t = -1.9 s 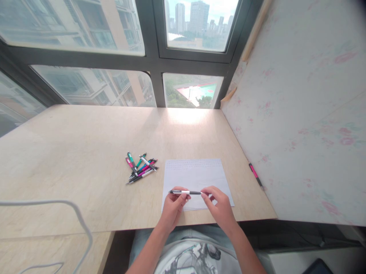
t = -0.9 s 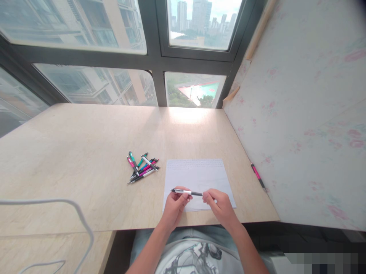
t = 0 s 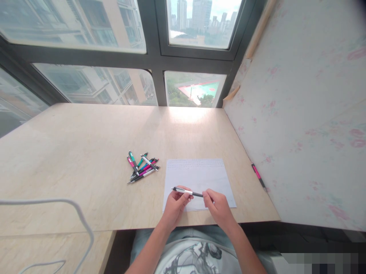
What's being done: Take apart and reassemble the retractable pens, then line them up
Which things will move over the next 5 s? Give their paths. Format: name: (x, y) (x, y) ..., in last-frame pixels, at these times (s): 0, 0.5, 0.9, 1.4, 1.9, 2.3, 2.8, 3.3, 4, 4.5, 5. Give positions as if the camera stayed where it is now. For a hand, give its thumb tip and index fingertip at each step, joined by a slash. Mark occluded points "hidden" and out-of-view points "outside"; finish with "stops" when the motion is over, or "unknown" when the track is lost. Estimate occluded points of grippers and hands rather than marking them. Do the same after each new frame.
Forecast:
white retractable pen with black grip: (190, 193) (190, 196) (198, 196) (203, 187) (219, 178) (220, 178) (220, 178) (219, 180) (218, 181) (218, 180) (207, 172)
left hand: (189, 193)/(189, 192) (190, 195)/(189, 195) (198, 203)/(197, 201) (198, 202)/(198, 199) (171, 188)/(172, 188) (170, 190)/(172, 189) stops
right hand: (204, 193)/(207, 206) (196, 195)/(192, 190) (199, 188)/(197, 182) (201, 188)/(211, 169) (220, 177)/(229, 166) (221, 176)/(231, 165) (221, 177)/(230, 166) (220, 177)/(229, 168) (218, 178)/(228, 168) (219, 177)/(230, 168) (202, 164)/(196, 170)

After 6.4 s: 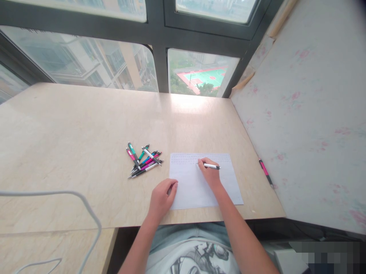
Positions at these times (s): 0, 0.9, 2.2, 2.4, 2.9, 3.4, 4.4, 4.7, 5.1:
white retractable pen with black grip: (208, 165) (208, 165) (234, 179) (232, 178) (233, 180) (237, 176) (263, 171) stops
right hand: (200, 161)/(200, 167) (201, 161)/(202, 169) (228, 172)/(230, 164) (229, 173)/(233, 163) (228, 178)/(236, 165) (237, 179)/(238, 182) (266, 176)/(266, 178) stops

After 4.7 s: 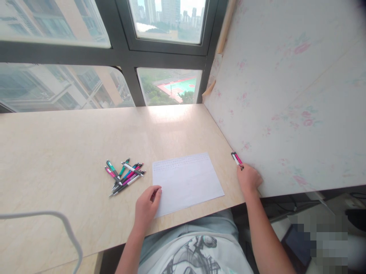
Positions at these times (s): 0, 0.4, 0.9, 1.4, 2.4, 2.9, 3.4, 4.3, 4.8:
white pen barrel with black clicker: (132, 168) (132, 168) (132, 168) (132, 169) (167, 186) (169, 190) stops
left hand: (160, 191)/(161, 191) (160, 191)/(161, 191) (141, 189)/(142, 185) (137, 170)/(133, 168) (173, 188)/(172, 185) (179, 190)/(180, 187) (179, 191)/(182, 192) (179, 192)/(181, 190) (178, 191)/(179, 189)
right hand: (240, 167)/(241, 168) (241, 166)/(242, 167) (206, 176)/(204, 175) (208, 175)/(206, 175) (214, 176)/(211, 182) (192, 185)/(193, 201) (190, 188)/(192, 199) (191, 190)/(191, 192) (194, 187)/(193, 188)

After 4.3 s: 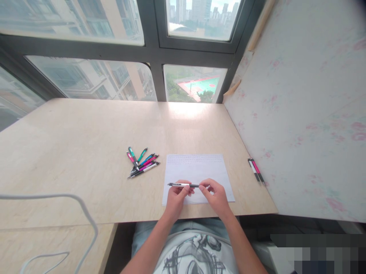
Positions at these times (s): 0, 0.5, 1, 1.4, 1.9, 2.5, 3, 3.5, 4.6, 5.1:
small silver pen tip cone: (201, 186) (203, 185) (189, 169) stops
black rubber pen grip: (194, 186) (193, 184) (191, 182) (191, 182) (199, 181) (193, 174) stops
right hand: (201, 187)/(200, 189) (204, 184)/(203, 186) (192, 169)/(188, 170) (195, 171)/(192, 168) (203, 181)/(201, 182) (195, 170)/(192, 167) (196, 180)/(196, 190) (199, 181)/(201, 194) (197, 186)/(198, 179) (198, 180)/(197, 187)

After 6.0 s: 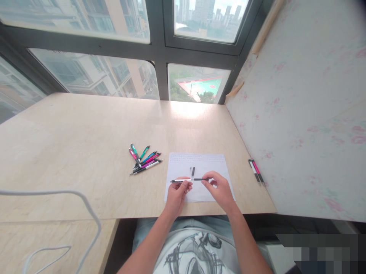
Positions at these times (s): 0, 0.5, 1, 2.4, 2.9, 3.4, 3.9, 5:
black lower pen tube: (200, 179) (206, 177) (203, 171) (198, 171) stops
thin pen ink refill: hidden (194, 179) (194, 179) (197, 179) (198, 183) (197, 181) (199, 182) (202, 173)
right hand: (203, 181)/(203, 180) (212, 179)/(210, 178) (207, 174)/(206, 174) (205, 171)/(203, 171) (202, 186)/(200, 189) (206, 189)/(202, 191) (204, 172)/(202, 175) (203, 177)/(201, 180)

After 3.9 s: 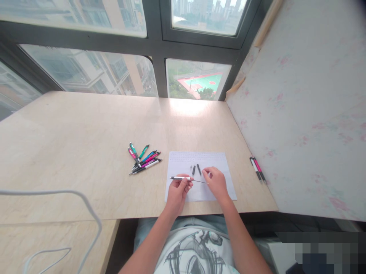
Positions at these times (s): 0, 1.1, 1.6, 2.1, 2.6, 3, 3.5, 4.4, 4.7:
white pen barrel with black clicker: (181, 178) (182, 178) (189, 179) (182, 179) (186, 179) (193, 180) (212, 171) (208, 172) (208, 172)
thin pen ink refill: (199, 181) (202, 172) stops
left hand: (187, 178)/(188, 177) (188, 179)/(188, 178) (197, 182)/(195, 181) (189, 181)/(189, 178) (193, 182)/(192, 180) (199, 186)/(199, 184) (189, 186)/(191, 183) (161, 177)/(163, 175) (172, 181)/(173, 179)
right hand: (204, 171)/(202, 174) (203, 177)/(201, 179) (198, 180)/(196, 181) (209, 171)/(206, 173) (199, 184)/(196, 182) (198, 186)/(196, 183) (217, 178)/(216, 177) (234, 174)/(231, 175) (226, 175)/(225, 175)

